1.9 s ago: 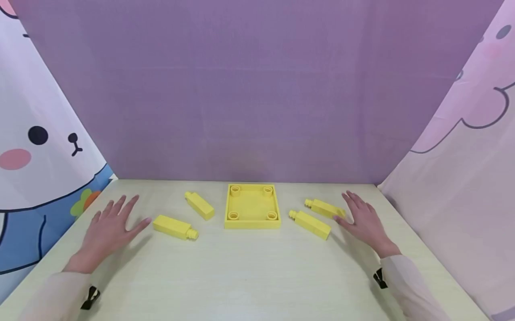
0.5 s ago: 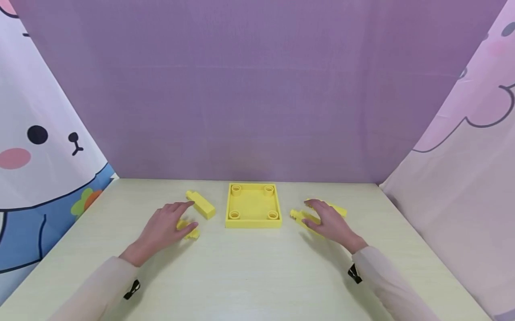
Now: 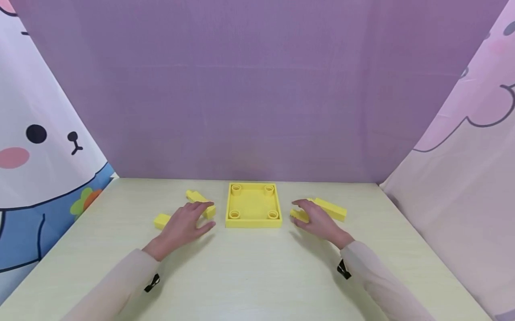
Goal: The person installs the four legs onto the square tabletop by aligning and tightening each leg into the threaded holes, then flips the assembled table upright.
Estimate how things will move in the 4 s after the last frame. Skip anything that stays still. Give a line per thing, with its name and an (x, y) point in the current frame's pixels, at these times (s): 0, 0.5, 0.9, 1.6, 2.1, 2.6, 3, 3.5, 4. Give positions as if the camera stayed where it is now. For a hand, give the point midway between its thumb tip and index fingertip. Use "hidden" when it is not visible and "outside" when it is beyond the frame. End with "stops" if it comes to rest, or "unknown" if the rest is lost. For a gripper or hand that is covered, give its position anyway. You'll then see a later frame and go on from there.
left hand: (211, 214) (225, 214) (230, 213) (233, 216) (233, 217) (233, 219) (233, 221) (233, 224) (233, 227)
right hand: (290, 212) (281, 213) (276, 215) (273, 217) (273, 218) (273, 219) (274, 221) (275, 223) (275, 227)

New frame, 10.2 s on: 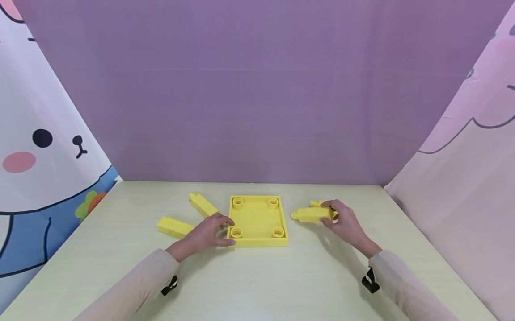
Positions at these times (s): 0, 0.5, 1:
yellow table leg: (314, 215) (312, 210) (306, 203)
right hand: (320, 214) (316, 207) (310, 197)

